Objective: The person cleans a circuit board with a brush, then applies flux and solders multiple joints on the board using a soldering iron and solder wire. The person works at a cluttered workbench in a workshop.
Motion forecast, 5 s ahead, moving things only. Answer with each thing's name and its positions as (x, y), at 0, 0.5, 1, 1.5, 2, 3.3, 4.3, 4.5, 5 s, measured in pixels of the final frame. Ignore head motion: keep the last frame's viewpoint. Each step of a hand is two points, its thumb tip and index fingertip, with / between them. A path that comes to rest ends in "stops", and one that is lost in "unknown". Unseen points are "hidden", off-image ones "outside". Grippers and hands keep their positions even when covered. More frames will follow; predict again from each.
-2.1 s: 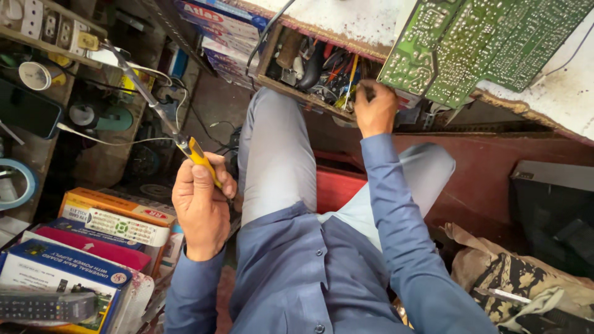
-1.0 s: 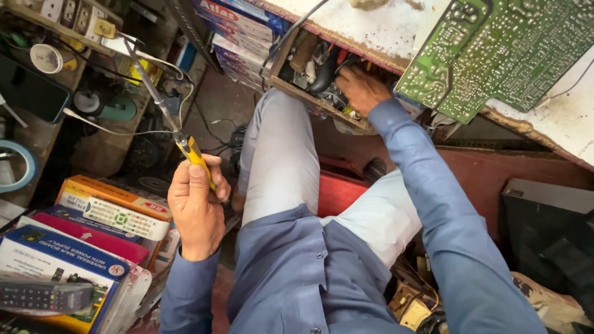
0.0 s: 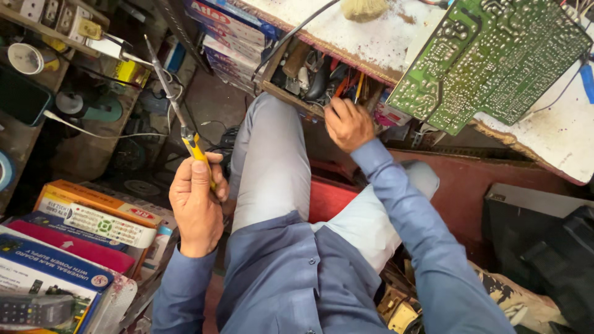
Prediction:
yellow-handled soldering iron: (189, 140) (194, 140) (214, 166) (269, 193) (414, 184) (449, 160) (440, 161) stops
wooden tool drawer: (320, 81) (320, 81) (326, 91) (322, 77) hidden hidden hidden hidden hidden
flat orange scraper blade: (342, 87) (348, 158) (346, 120) (345, 93) hidden outside outside outside outside
left hand: (197, 163)/(215, 161) (201, 162)/(220, 161) (219, 183)/(236, 172) (273, 208)/(271, 201) (405, 196)/(408, 183) (435, 173)/(441, 156) (428, 169)/(436, 154) (427, 168)/(436, 153) (433, 168)/(438, 153)
right hand: (328, 120)/(327, 109) (353, 145)/(357, 137) (323, 126)/(336, 111) (339, 82)/(347, 79) (395, 168)/(385, 163) (588, 152)/(580, 150) (564, 150)/(560, 149) (570, 152)/(570, 150) (575, 157)/(574, 156)

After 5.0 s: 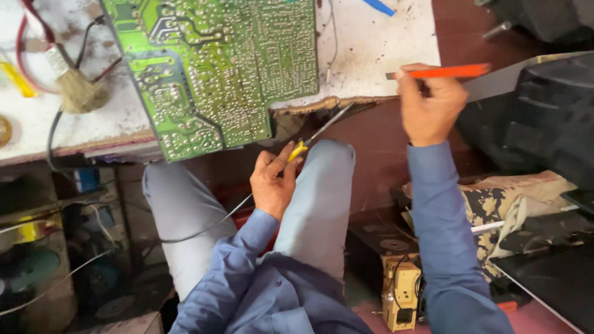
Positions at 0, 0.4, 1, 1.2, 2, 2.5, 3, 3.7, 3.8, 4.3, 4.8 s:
yellow-handled soldering iron: (301, 148) (302, 149) (303, 151) (305, 152) (298, 143) (279, 182) (116, 280) (120, 225) (114, 219) outside outside
flat orange scraper blade: (440, 72) (394, 99) (400, 90) (395, 98) (421, 62) (372, 146) hidden hidden hidden hidden hidden
left hand: (298, 160)/(291, 145) (299, 158)/(290, 140) (300, 160)/(294, 144) (300, 161)/(296, 145) (295, 154)/(292, 146) (272, 193)/(269, 178) (131, 289)/(130, 273) (107, 256)/(126, 224) (94, 266)/(107, 224) (133, 294)/(139, 267) (109, 291)/(120, 270)
right hand: (386, 84)/(386, 82) (382, 82)/(380, 87) (383, 87)/(381, 86) (380, 85)/(378, 85) (386, 73)/(379, 78) (340, 153)/(340, 159) (207, 124)/(213, 126) (144, 268)/(122, 265) (143, 260)/(127, 251) outside outside

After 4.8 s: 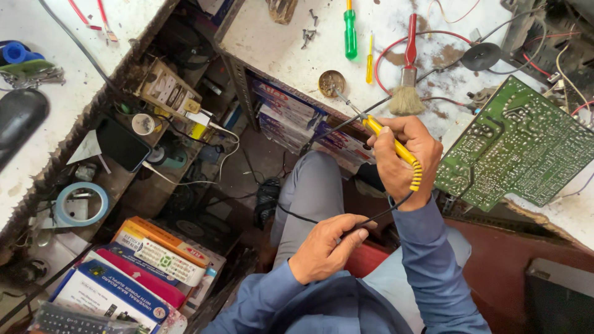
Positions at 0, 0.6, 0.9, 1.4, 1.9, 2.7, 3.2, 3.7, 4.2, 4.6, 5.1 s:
yellow-handled soldering iron: (369, 122) (465, 196) (487, 219) (554, 217) (521, 193) (505, 195) (509, 197) (507, 197) (514, 203) (573, 265) (573, 278)
left hand: (363, 234)/(371, 225) (377, 253)/(384, 242) (407, 272)/(409, 262) (414, 164)/(418, 150) (448, 112)/(450, 111) (453, 110)/(462, 119) (454, 114)/(462, 124) (452, 114)/(460, 125) (447, 113)/(456, 123) (450, 107)/(457, 119) (456, 103)/(463, 113)
right hand: (386, 127)/(380, 121) (488, 200)/(472, 194) (501, 222)/(494, 234) (574, 242)/(564, 215) (537, 204)/(529, 196) (521, 208)/(513, 200) (526, 209)/(513, 202) (525, 208)/(514, 203) (535, 215)/(523, 210) (590, 283)/(569, 271) (590, 295)/(577, 282)

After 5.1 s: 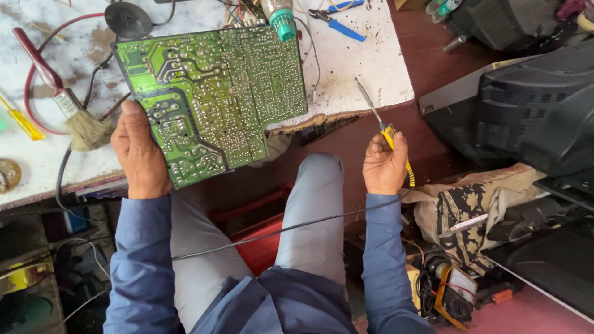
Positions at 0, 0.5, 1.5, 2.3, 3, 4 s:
yellow-handled soldering iron: (387, 132) (394, 133) (259, 135) (251, 146) (257, 144) (386, 143)
green circuit board: (213, 98) (213, 100) (231, 101) (229, 103) (230, 103) (222, 104)
left hand: (126, 107)/(158, 100) (126, 108)/(156, 101) (147, 112)/(172, 113) (145, 113)/(170, 110) (146, 113)/(170, 110) (140, 110)/(166, 105)
right hand: (403, 136)/(392, 133) (409, 139)/(399, 133) (274, 138)/(271, 132) (261, 151)/(263, 143) (270, 146)/(270, 140) (400, 147)/(390, 145)

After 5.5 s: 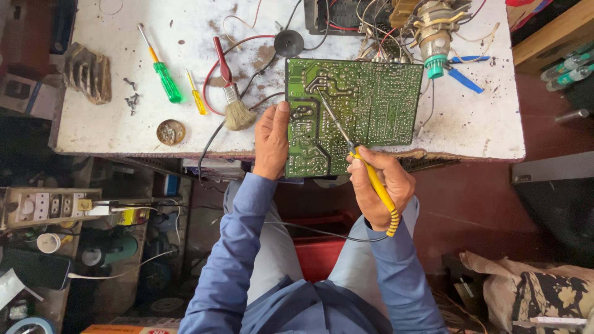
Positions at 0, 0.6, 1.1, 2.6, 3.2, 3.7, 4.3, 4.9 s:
yellow-handled soldering iron: (357, 154) (367, 149) (381, 162) (373, 154) (365, 152) (362, 154) (361, 156) (449, 182)
right hand: (359, 162)/(363, 149) (381, 152)/(374, 151) (397, 168)/(394, 163) (389, 159)/(382, 158) (382, 154)/(372, 154) (377, 159)/(372, 155) (375, 160)/(370, 159) (466, 189)/(448, 187)

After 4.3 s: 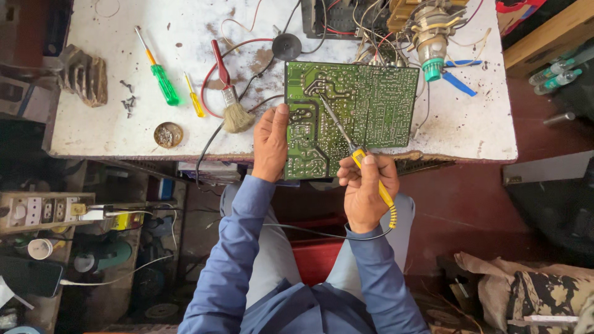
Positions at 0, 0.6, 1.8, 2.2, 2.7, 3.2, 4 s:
yellow-handled soldering iron: (358, 155) (444, 181) (459, 190) (358, 161) (354, 155) (357, 154) (356, 160)
left hand: (281, 108)/(296, 111) (276, 107)/(286, 117) (280, 106)/(288, 119) (280, 110)/(295, 114) stops
right hand: (372, 158)/(367, 158) (462, 187)/(443, 185) (472, 197)/(459, 192) (363, 170)/(366, 160) (357, 162)/(361, 152) (365, 159)/(367, 152) (371, 163)/(363, 163)

